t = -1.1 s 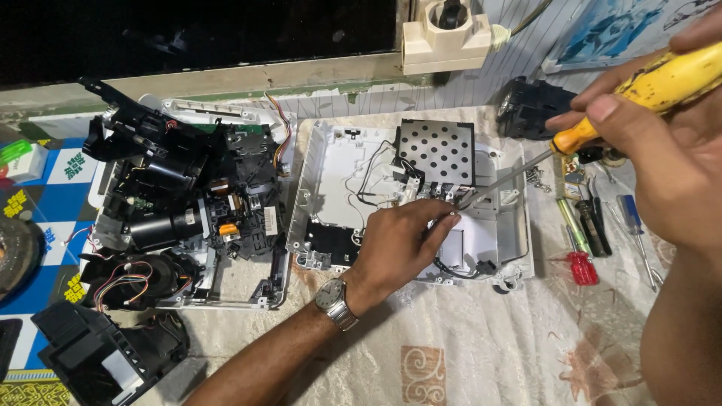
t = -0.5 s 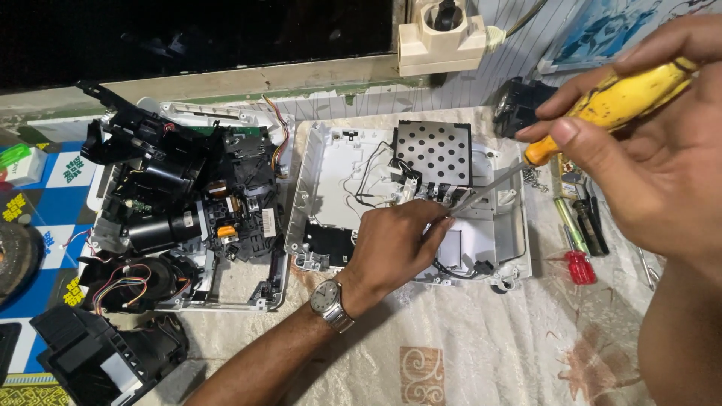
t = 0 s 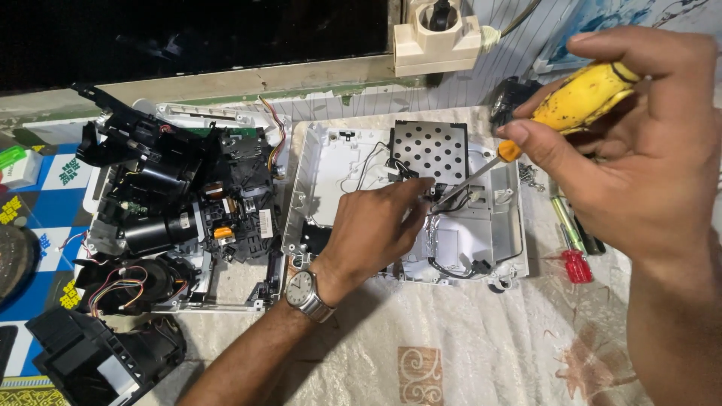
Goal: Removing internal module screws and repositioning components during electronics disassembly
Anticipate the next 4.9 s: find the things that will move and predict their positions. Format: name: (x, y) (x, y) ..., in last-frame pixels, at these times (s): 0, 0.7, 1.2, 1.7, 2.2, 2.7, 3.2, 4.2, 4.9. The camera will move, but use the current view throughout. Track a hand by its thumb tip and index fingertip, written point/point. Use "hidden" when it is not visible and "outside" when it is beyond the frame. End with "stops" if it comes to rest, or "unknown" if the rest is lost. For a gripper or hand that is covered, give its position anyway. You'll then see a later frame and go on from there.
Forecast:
yellow-handled screwdriver: (544, 122) (501, 130) (493, 131) (486, 120) (473, 125) (471, 133) (479, 120) (482, 120) (484, 130)
left hand: (420, 203)/(435, 184) (397, 205)/(427, 182) (397, 204)/(426, 183) (401, 200)/(426, 179) (409, 204)/(432, 181) (421, 200)/(435, 184) (455, 184)/(441, 182) (430, 184)/(449, 180) (424, 184)/(445, 194)
right hand: (506, 122)/(587, 47) (475, 134)/(516, 69) (469, 140)/(502, 79) (481, 132)/(505, 37) (464, 142)/(493, 50) (471, 151)/(486, 57) (468, 136)/(496, 41) (476, 129)/(504, 79) (485, 131)/(524, 86)

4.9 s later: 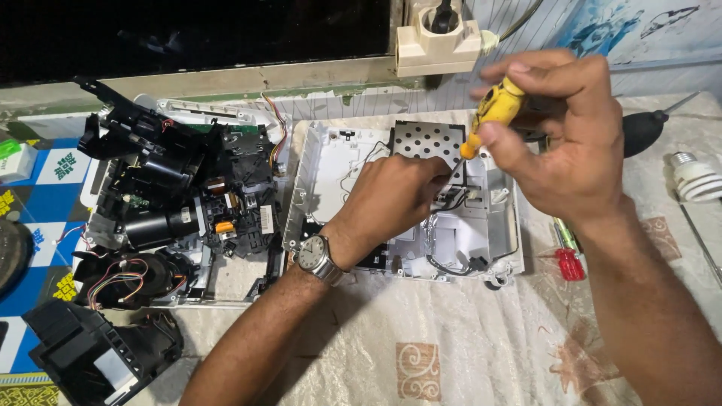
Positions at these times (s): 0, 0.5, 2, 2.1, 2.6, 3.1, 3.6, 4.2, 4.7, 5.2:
yellow-handled screwdriver: (485, 124) (473, 127) (476, 128) (470, 130) (459, 134) (481, 132) (476, 128) (599, 86) (605, 89) (596, 89)
left hand: (424, 180)/(444, 190) (450, 179)/(450, 171) (425, 184)/(441, 171) (423, 184)/(441, 171) (424, 181)/(437, 174) (423, 184)/(444, 167) (429, 181)/(445, 169) (456, 188)/(472, 152) (458, 195)/(476, 174) (459, 193)/(473, 175)
right hand: (487, 126)/(524, 82) (482, 135)/(506, 97) (461, 132)/(475, 82) (476, 139)/(471, 73) (456, 157)/(458, 79) (444, 151)/(501, 91) (457, 137)/(478, 85) (569, 82)/outside (596, 90)/(618, 46) (581, 92)/(602, 49)

